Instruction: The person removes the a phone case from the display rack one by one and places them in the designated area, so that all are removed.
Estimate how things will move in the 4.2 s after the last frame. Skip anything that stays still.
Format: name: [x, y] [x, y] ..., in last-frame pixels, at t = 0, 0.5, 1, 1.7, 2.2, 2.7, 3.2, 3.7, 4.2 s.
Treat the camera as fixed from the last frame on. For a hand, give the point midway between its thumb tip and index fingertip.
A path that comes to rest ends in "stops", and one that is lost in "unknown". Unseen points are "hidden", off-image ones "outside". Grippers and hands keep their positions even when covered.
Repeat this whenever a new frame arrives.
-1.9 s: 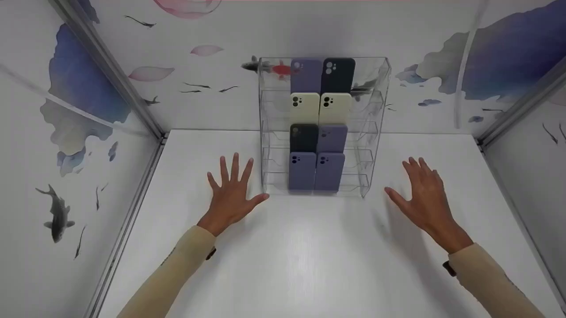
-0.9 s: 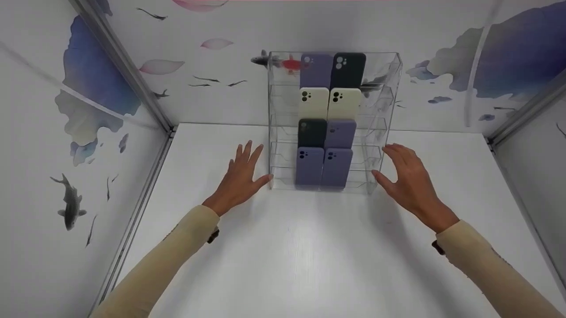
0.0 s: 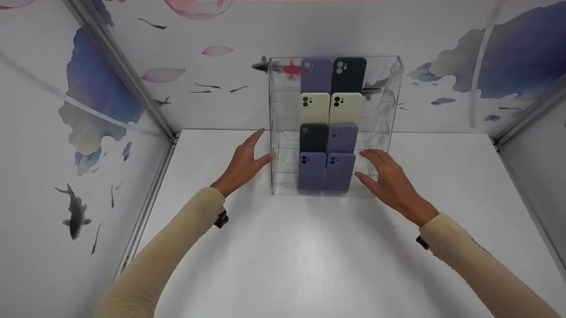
purple phone case: [339, 172] [339, 172] [339, 172] [339, 172] [342, 169] [342, 167] [323, 178] [303, 191] [289, 198]
left hand: [274, 142] [274, 129] [278, 125] stops
right hand: [361, 165] [358, 164] [356, 164] [354, 162] [358, 162] [358, 159] [340, 170] [317, 181] [303, 186]

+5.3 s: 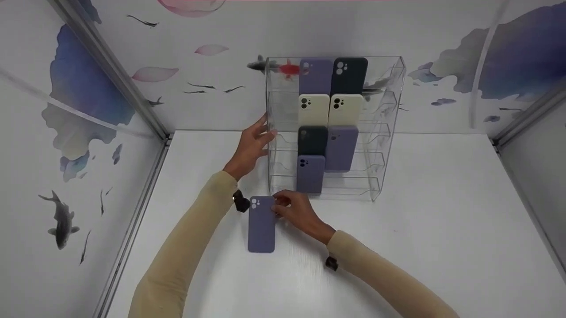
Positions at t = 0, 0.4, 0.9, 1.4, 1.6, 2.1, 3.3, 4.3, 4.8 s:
right hand: [276, 204] [273, 208] [271, 209] [275, 205] [281, 201] [297, 196] [336, 176] [329, 166] [326, 164]

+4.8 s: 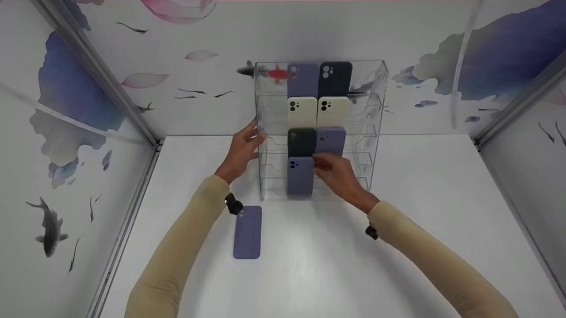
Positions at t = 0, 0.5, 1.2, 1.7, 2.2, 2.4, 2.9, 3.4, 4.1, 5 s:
purple phone case: [301, 176] [300, 177] [303, 173] [300, 186] [298, 197] [297, 201] [293, 210] [288, 218] [279, 228] [272, 232]
right hand: [316, 165] [316, 166] [320, 163] [316, 174] [314, 183] [312, 187] [309, 194] [304, 199] [294, 206] [288, 210]

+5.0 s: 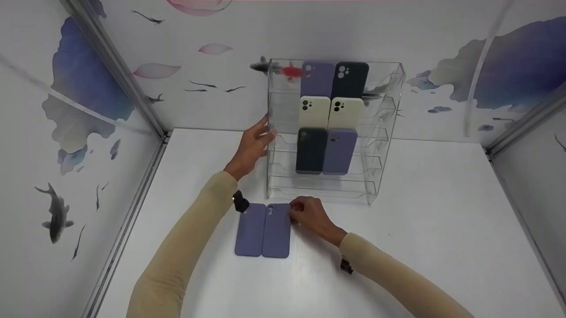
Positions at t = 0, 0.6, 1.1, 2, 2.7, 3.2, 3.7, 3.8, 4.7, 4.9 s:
purple phone case: [340, 151] [340, 151] [340, 151] [340, 151] [340, 151] [341, 152] [341, 152] [341, 153] [347, 160] [345, 171]
right hand: [293, 209] [306, 198] [331, 188] [351, 167] [357, 143] [357, 138] [355, 140] [355, 141] [365, 150] [361, 159]

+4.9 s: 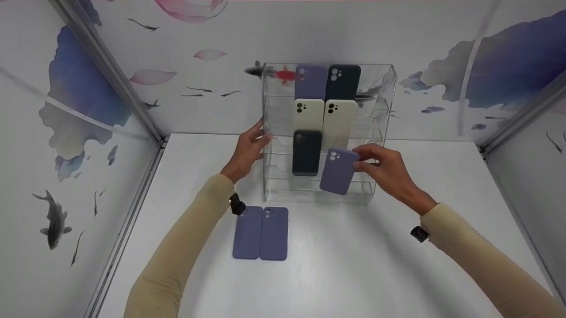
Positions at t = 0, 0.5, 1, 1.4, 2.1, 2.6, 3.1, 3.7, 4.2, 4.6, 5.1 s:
purple phone case: [339, 171] [331, 189] [322, 204] [314, 213] [302, 226] [300, 232] [299, 237] stops
right hand: [356, 160] [346, 178] [336, 192] [328, 198] [317, 206] [316, 211] [315, 217] [310, 212] [314, 205] [323, 193] [335, 172]

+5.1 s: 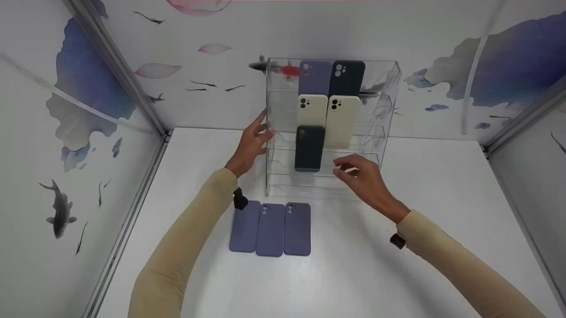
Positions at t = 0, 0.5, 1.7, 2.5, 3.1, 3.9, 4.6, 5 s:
dark green phone case: [310, 148] [310, 148] [310, 148] [312, 145] [326, 147] [341, 168] [341, 180] [340, 186]
right hand: [337, 168] [340, 149] [326, 136] [327, 135] [344, 137] [359, 159] [360, 171] [358, 176]

